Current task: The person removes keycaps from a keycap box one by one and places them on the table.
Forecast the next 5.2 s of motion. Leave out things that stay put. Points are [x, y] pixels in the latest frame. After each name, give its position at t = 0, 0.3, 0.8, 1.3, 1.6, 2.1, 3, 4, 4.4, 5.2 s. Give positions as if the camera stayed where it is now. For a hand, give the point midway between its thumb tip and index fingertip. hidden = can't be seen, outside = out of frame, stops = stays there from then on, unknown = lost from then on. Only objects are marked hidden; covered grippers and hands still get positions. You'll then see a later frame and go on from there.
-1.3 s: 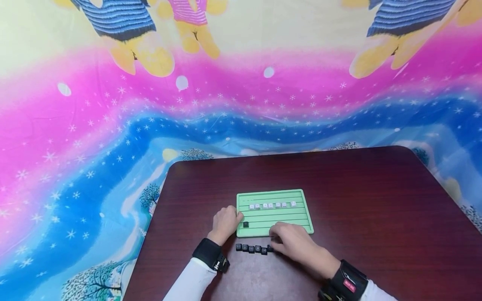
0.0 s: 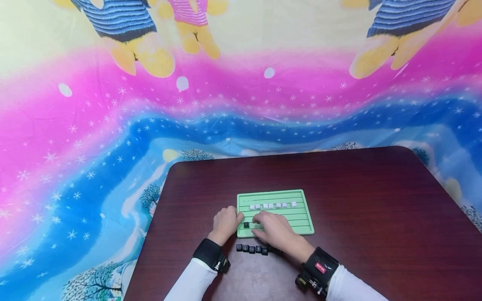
black keycap: [246, 225] [246, 225] [246, 225] [246, 224] [247, 224] [247, 224] [249, 223] [257, 226] [260, 227] [265, 231]
right hand: [254, 227] [252, 224] [248, 224] [247, 227] [247, 227] [248, 227] [251, 225] [258, 228] [261, 229] [266, 234]

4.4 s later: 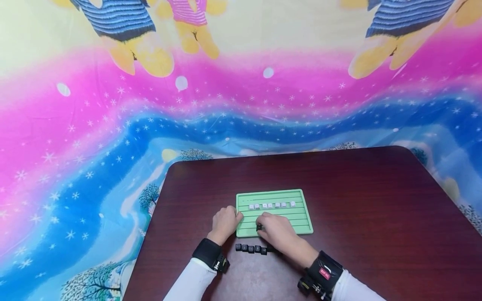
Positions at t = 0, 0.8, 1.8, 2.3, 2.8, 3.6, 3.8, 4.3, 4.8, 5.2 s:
black keycap: [259, 227] [264, 231] [270, 234] [273, 234] [276, 236] [289, 242] [290, 248] stops
right hand: [260, 229] [265, 233] [271, 235] [274, 236] [278, 239] [290, 244] [292, 251] [291, 255] [290, 249] [290, 234]

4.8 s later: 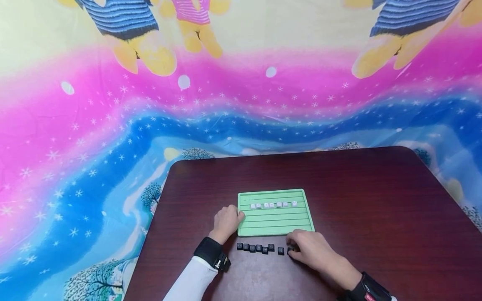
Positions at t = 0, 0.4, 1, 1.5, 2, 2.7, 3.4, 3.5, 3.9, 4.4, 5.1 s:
white keycap: [294, 203] [294, 203] [294, 203] [294, 203] [294, 203] [294, 203] [289, 208] [288, 209] [279, 218] [270, 230] [254, 248]
right hand: [292, 249] [292, 234] [291, 213] [292, 206] [295, 203] [295, 204] [289, 210] [287, 211] [278, 221] [269, 234] [252, 250]

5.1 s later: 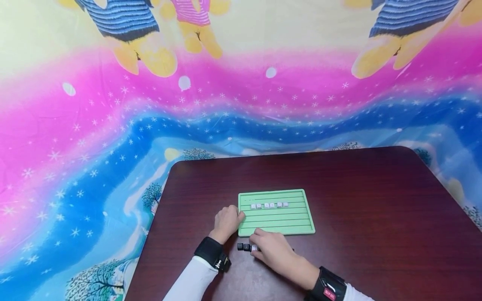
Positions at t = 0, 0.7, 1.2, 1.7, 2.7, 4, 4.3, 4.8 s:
white keycap: [255, 247] [243, 259] [239, 262] stops
right hand: [253, 250] [243, 262] [239, 265] [238, 266] [237, 265] [264, 229] [269, 223] [275, 217]

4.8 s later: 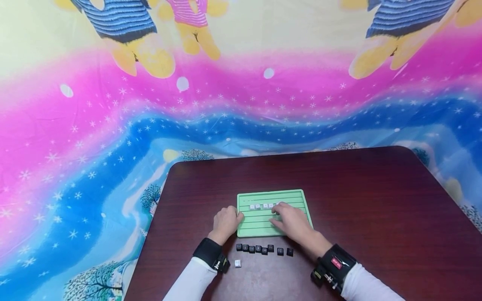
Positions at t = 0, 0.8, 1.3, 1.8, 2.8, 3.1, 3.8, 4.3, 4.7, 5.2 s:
white keycap: [284, 205] [284, 205] [284, 205] [284, 205] [283, 207] [280, 211] [272, 224] [268, 229] [261, 239] [253, 250]
right hand: [273, 218] [283, 208] [285, 205] [285, 206] [284, 209] [281, 213] [273, 226] [268, 232] [262, 241] [254, 253]

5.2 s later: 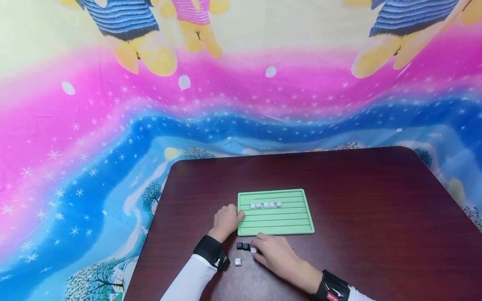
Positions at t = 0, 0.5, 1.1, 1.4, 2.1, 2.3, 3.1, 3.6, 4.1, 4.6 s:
white keycap: [253, 249] [246, 261] [244, 266] stops
right hand: [254, 252] [247, 263] [246, 268] [245, 267] [248, 262] [251, 255] [261, 233] [270, 221] [278, 214] [281, 210]

